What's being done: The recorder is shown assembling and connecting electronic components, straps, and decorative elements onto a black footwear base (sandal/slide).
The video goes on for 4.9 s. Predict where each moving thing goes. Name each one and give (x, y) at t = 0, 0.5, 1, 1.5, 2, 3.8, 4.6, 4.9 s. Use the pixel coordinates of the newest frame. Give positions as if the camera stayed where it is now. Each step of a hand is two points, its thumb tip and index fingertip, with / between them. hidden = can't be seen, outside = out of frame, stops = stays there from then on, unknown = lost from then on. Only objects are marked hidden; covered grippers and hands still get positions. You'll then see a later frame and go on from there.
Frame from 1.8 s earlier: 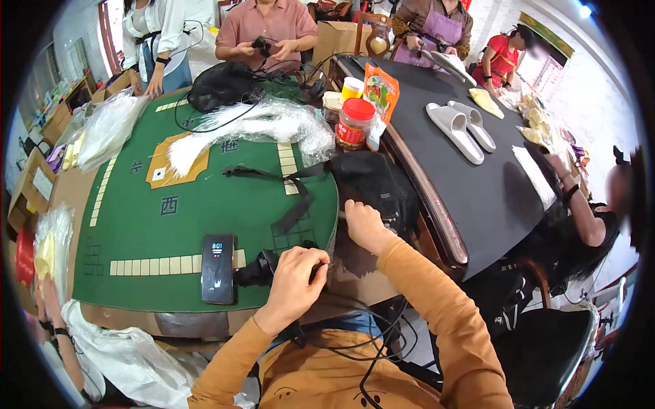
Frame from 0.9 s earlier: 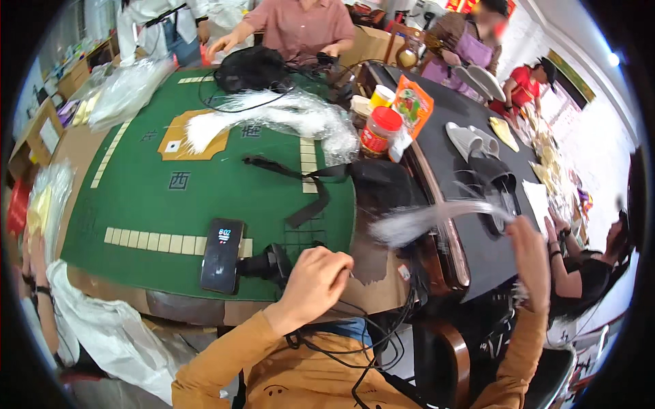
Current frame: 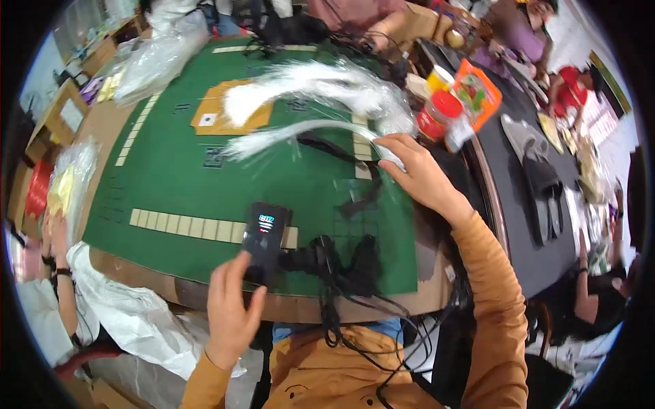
black smartphone: (264, 241) (244, 227) (265, 374) (280, 368) (283, 369) (291, 359) (288, 365) hidden
left hand: (258, 291)/(245, 257) (237, 260)/(218, 216) (258, 395)/(244, 359) (276, 389)/(262, 357) (286, 392)/(268, 361) (308, 366)/(280, 333) (302, 376)/(279, 346) (293, 371)/(275, 339)
right hand: (383, 163)/(378, 141) (403, 352)/(397, 342) (299, 350)/(291, 337) (322, 363)/(328, 363) (309, 336)/(305, 331) (299, 349)/(300, 344) (298, 351)/(296, 345) (299, 362)/(297, 356)

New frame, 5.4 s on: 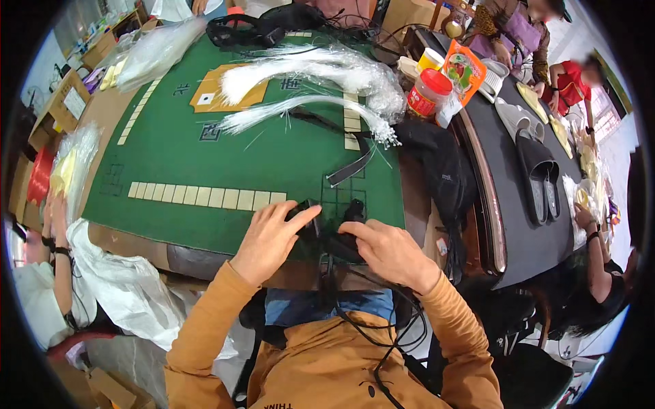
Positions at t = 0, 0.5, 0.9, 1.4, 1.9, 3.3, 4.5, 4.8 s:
black wrist camera with strap: (305, 218) (284, 228) (280, 240) (395, 194) (481, 176) (542, 189) (318, 206) (331, 219)
black wrist camera with strap: (348, 233) (382, 211) (373, 223) (408, 237) (408, 237) (430, 166) (288, 207) (316, 222)
left hand: (291, 238)/(313, 207) (284, 250)/(256, 214) (292, 252)/(253, 234) (360, 234)/(354, 163) (342, 243)/(347, 218) (355, 185)/(331, 129) (244, 206)/(238, 176) (254, 220)/(247, 179)
right hand: (359, 241)/(350, 224) (376, 227)/(380, 204) (368, 237)/(376, 197) (413, 219)/(401, 194) (468, 210)/(442, 192) (510, 224)/(478, 191) (339, 212)/(331, 205) (434, 309)/(426, 307)

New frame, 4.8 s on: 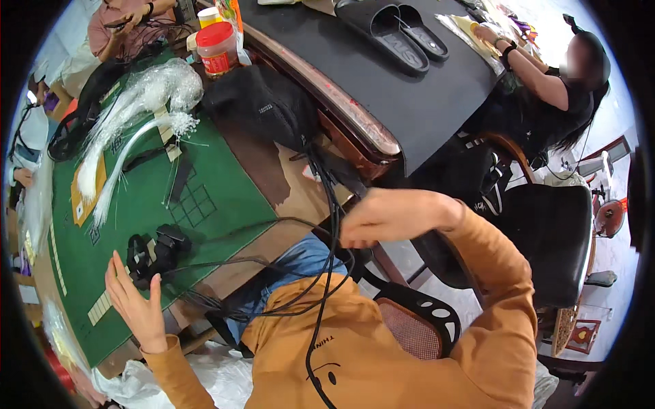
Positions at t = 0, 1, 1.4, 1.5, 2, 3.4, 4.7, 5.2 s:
bundled black cable: (205, 302) (146, 303) (195, 128) (200, 132) (432, 211) hidden (211, 319) (134, 317)
left hand: (149, 277)/(120, 254) (265, 319)/(266, 308) (292, 277)/(315, 253) (298, 273)/(323, 250) (373, 306)/(367, 293) (300, 304)/(309, 289) (179, 240)/(183, 232) (152, 211)/(164, 211)
right hand: (346, 243)/(343, 243) (411, 277)/(409, 271) (455, 290)/(451, 258) (450, 299)/(448, 264) (466, 286)/(489, 214) (411, 294)/(419, 284) (408, 274)/(397, 266) (368, 270)/(338, 260)

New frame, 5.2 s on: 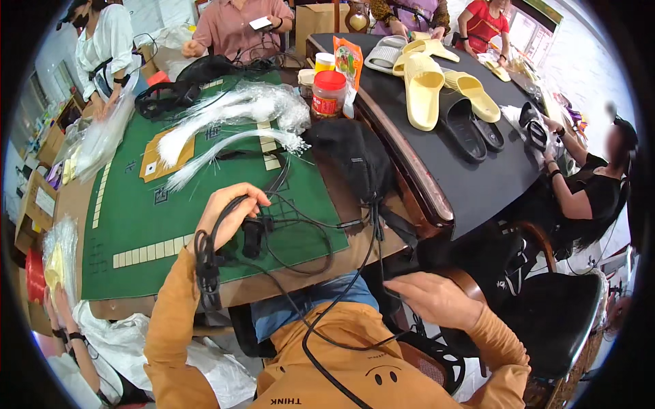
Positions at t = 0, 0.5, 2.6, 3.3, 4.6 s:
black wrist camera with strap: (253, 233) (253, 233) (195, 129) (201, 209) (213, 221)
bundled black cable: (208, 271) (257, 332) (212, 344) hidden hidden
left hand: (255, 198)/(265, 204) (273, 254)/(286, 244) (171, 232)/(172, 210) (241, 230)/(189, 195) (224, 242)/(202, 205)
right hand: (408, 305)/(390, 290) (375, 302)/(362, 304) (226, 157)/(229, 100) (237, 229)/(224, 194) (243, 248)/(239, 212)

